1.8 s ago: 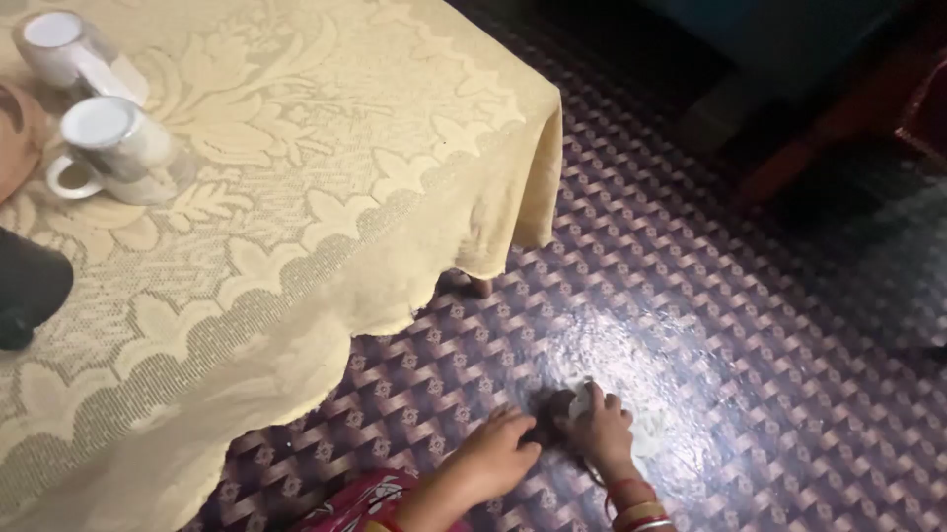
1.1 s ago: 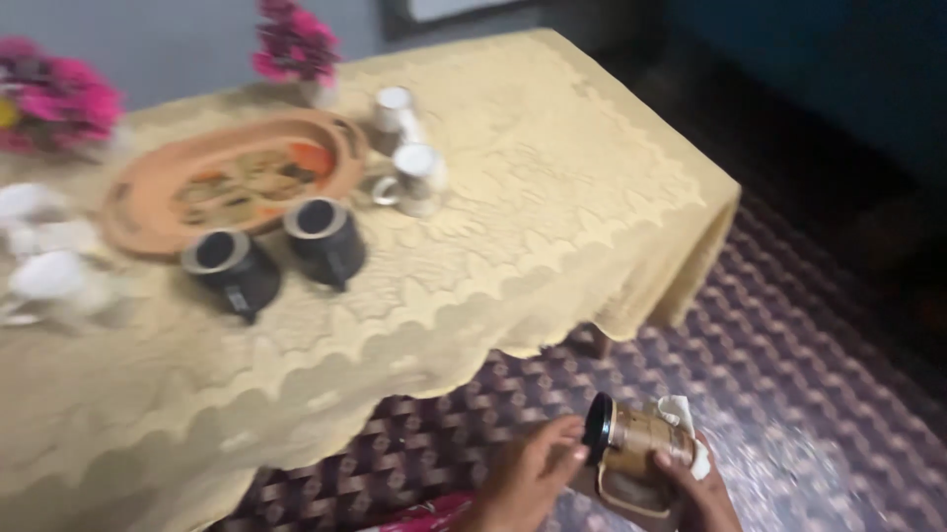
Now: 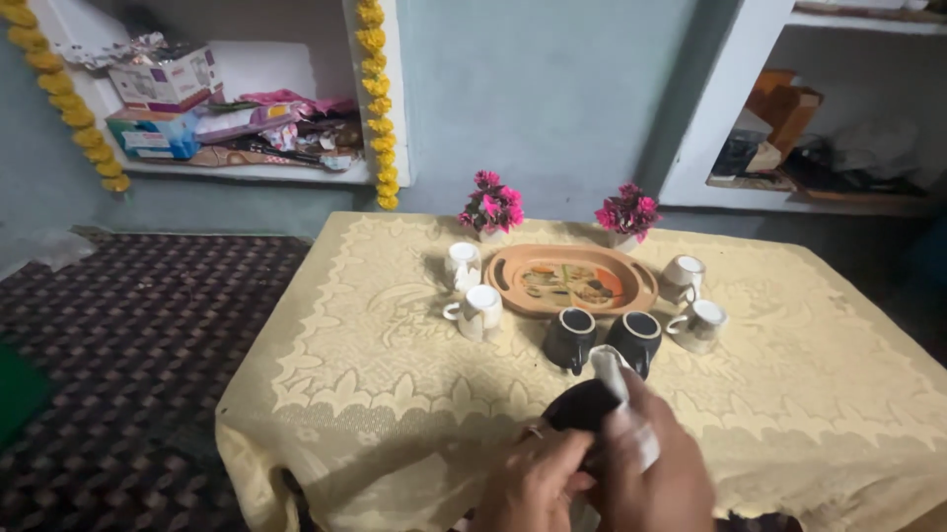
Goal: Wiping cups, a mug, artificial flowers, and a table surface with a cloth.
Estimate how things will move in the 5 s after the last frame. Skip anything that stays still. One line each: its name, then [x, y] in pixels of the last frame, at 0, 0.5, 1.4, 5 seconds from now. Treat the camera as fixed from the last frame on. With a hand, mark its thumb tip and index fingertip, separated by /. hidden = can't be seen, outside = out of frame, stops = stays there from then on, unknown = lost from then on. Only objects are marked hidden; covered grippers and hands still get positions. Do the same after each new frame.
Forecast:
brown barrel-pattern mug with black rim: [589, 421] [569, 444] [545, 422] [684, 437]
white cloth: [621, 406] [618, 515] [590, 419] hidden
left hand: [568, 478]/[586, 441] [508, 433]/[530, 408] [517, 421]/[531, 397] [646, 388]/[644, 371]
right hand: [620, 400]/[625, 383] [593, 387]/[565, 409] [600, 452]/[596, 425] unknown

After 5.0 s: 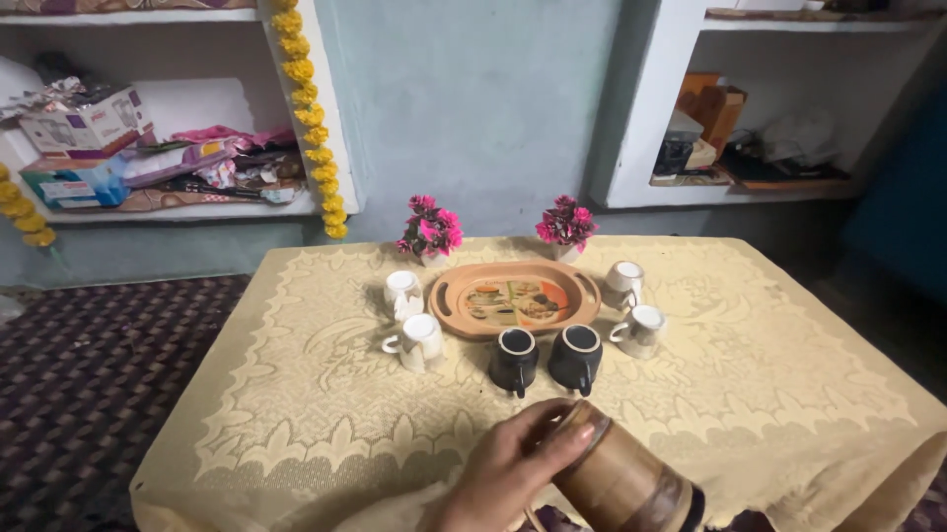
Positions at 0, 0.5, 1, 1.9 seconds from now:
brown barrel-pattern mug with black rim: [621, 477] [592, 488] [552, 451] [571, 491]
left hand: [579, 432]/[581, 408] [561, 439]/[587, 422] [529, 443]/[526, 385] [578, 529]/[576, 442]

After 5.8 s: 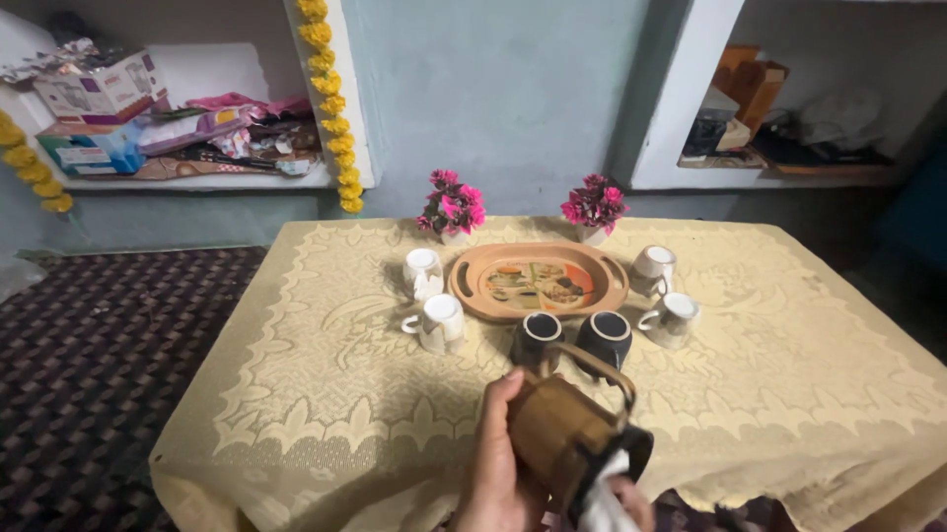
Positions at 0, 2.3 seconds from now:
left hand: [514, 377]/[545, 381] [500, 397]/[528, 390]

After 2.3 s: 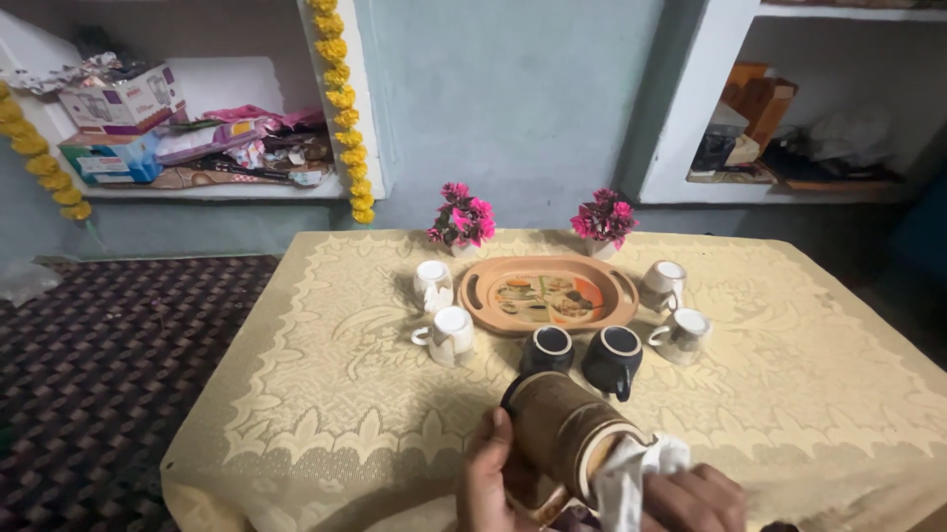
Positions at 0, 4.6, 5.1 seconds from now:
brown barrel-pattern mug with black rim: [570, 433] [583, 457] [594, 462]
left hand: [497, 407]/[525, 400] [538, 428]/[563, 390] unknown

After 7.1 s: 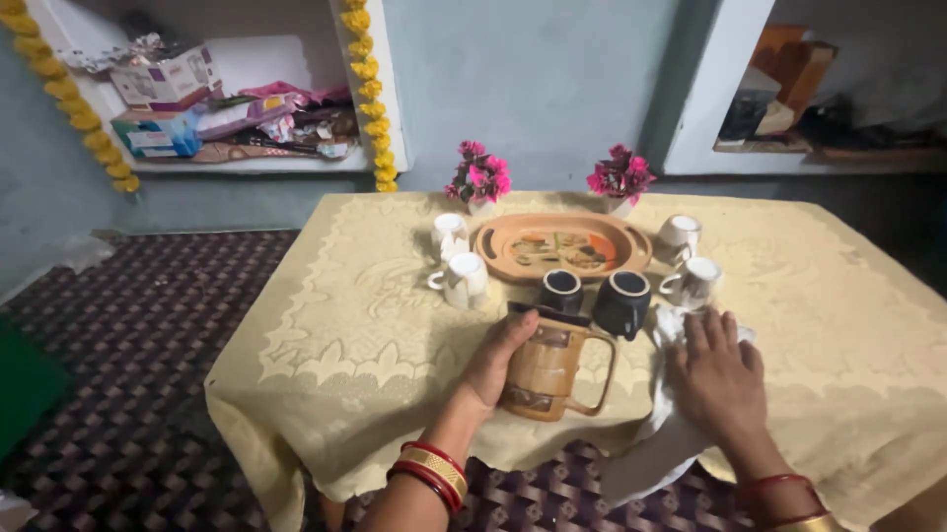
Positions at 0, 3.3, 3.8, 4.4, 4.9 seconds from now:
brown barrel-pattern mug with black rim: [543, 364] hidden outside outside outside
white cloth: [666, 414] hidden hidden outside outside

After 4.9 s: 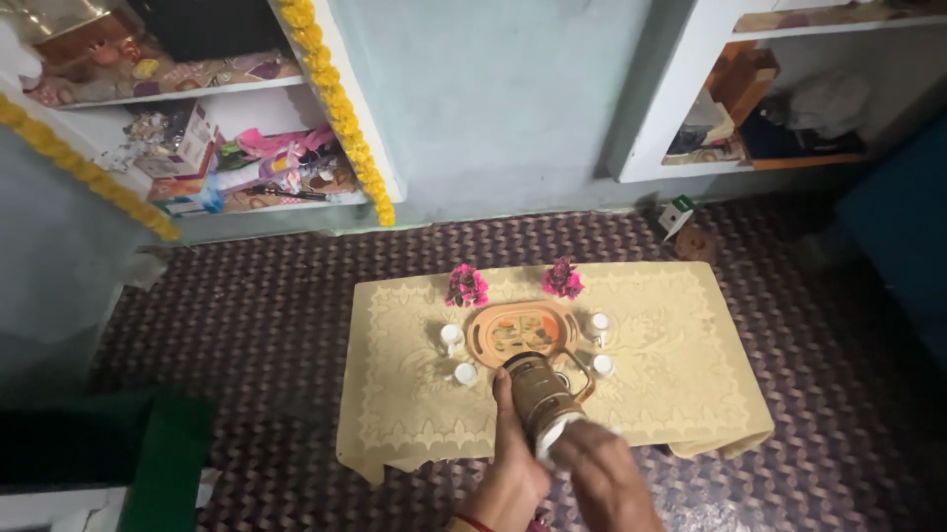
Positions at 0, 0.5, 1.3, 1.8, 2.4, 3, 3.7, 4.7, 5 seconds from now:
brown barrel-pattern mug with black rim: [542, 399] [554, 420] [503, 376] [473, 351] [484, 375] [497, 372] [501, 363] [479, 315] [496, 352]
white cloth: [552, 440] [588, 391] [556, 401] [505, 427] [549, 389] [501, 439] [486, 439] [488, 295] [514, 419]
left hand: [493, 373]/[548, 379] [523, 370]/[572, 385] [475, 322]/[528, 350] [448, 310]/[474, 316] [473, 404]/[488, 303] [459, 395]/[487, 320] [464, 324]/[487, 334] [468, 352]/[486, 336] [467, 359]/[487, 339]
right hand: [576, 465]/[565, 443] [613, 402]/[596, 368] [580, 401]/[573, 371] [543, 414]/[556, 396] [503, 443]/[510, 407] [542, 393]/[531, 375] [549, 375]/[540, 367] [464, 311]/[501, 288] [530, 310]/[520, 339]

